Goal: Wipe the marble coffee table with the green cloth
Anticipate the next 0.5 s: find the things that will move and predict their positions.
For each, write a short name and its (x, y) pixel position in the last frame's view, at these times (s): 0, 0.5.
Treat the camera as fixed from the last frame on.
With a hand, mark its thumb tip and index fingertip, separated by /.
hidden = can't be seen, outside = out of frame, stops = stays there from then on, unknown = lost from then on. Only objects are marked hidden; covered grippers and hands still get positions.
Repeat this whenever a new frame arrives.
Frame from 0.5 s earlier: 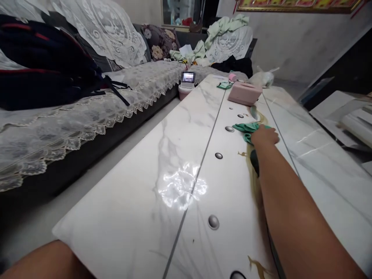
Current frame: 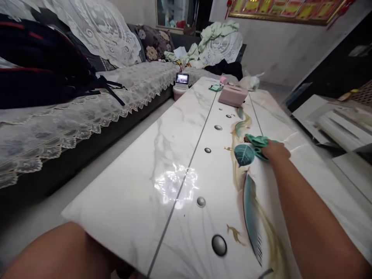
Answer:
green cloth: (258, 144) (237, 219)
right hand: (256, 144)/(264, 142) (249, 232)/(241, 213)

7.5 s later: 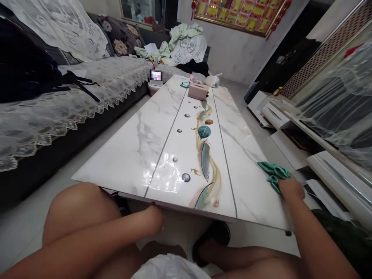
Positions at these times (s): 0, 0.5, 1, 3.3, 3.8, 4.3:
green cloth: (275, 174) (283, 205) (290, 214) (242, 139) (230, 142) hidden
right hand: (275, 172)/(284, 175) (283, 203)/(289, 203) (291, 216)/(304, 218) (242, 137)/(250, 139) (229, 142)/(236, 141) unknown

